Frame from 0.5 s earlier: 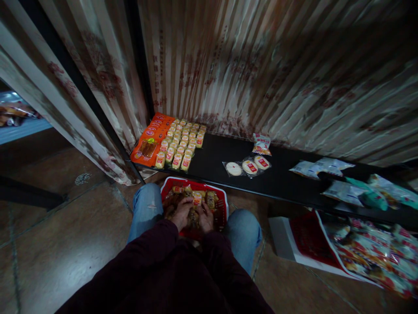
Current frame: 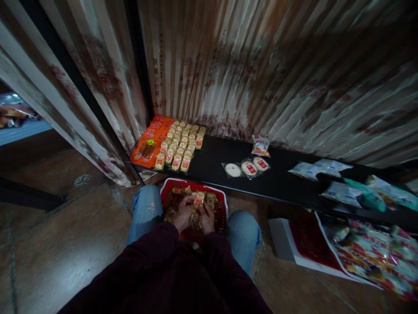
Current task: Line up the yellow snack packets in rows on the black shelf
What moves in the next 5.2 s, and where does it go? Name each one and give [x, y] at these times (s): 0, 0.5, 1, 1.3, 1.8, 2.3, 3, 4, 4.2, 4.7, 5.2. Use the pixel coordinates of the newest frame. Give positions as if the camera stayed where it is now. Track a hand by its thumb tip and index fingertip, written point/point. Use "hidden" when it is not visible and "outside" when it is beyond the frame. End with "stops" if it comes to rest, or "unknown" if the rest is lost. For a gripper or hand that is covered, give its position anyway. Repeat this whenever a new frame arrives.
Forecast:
yellow snack packet with red label: [199, 200] [202, 191] [204, 179] [204, 173] [206, 165] [206, 158] [204, 152] [202, 147] stops
left hand: [197, 205]/[195, 200] [199, 199]/[198, 193] [200, 187]/[201, 181] [198, 181]/[202, 174] [202, 174]/[204, 167] [202, 165]/[204, 160] [203, 157]/[204, 154] [204, 155]/[204, 150] stops
right hand: [200, 204]/[199, 199] [204, 198]/[203, 192] [206, 185]/[205, 180] [206, 178]/[205, 174] [207, 170]/[207, 166] [207, 163]/[206, 161] [205, 156]/[205, 154] [204, 151]/[204, 149] [204, 150]/[204, 149] [203, 152]/[204, 148] [203, 150]/[204, 145]

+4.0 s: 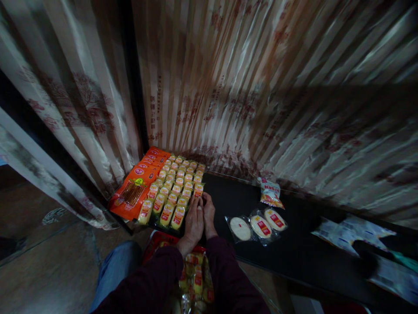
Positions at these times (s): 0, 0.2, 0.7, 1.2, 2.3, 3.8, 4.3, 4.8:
left hand: [200, 207]/[200, 198] [200, 208]/[200, 198] [200, 207]/[200, 197] [201, 207]/[200, 196] [200, 212]/[201, 202] [188, 286]/[194, 274] unknown
right hand: [201, 198]/[201, 194] [200, 197]/[200, 193] [199, 199]/[200, 193] [199, 197]/[200, 188] [201, 206]/[202, 198] [192, 284]/[185, 265] [190, 301]/[186, 288] unknown

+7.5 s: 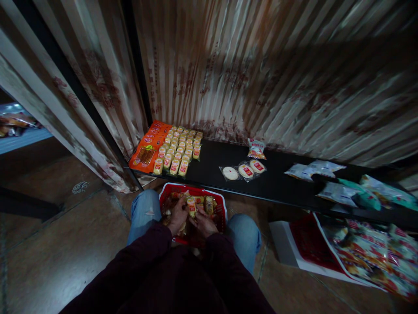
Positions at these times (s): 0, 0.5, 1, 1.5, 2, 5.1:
yellow snack packet with red label: [192, 208] [195, 199] [197, 196] [198, 193] [199, 193] [197, 199]
left hand: [188, 208]/[187, 197] [190, 200]/[190, 190] [191, 197]/[192, 195] [194, 196]/[195, 194] [198, 197]/[197, 195] [196, 202]/[194, 200]
right hand: [196, 213]/[195, 205] [200, 207]/[200, 199] [200, 204]/[202, 194] [201, 202]/[203, 192] [201, 201]/[203, 193] [199, 204]/[199, 200]

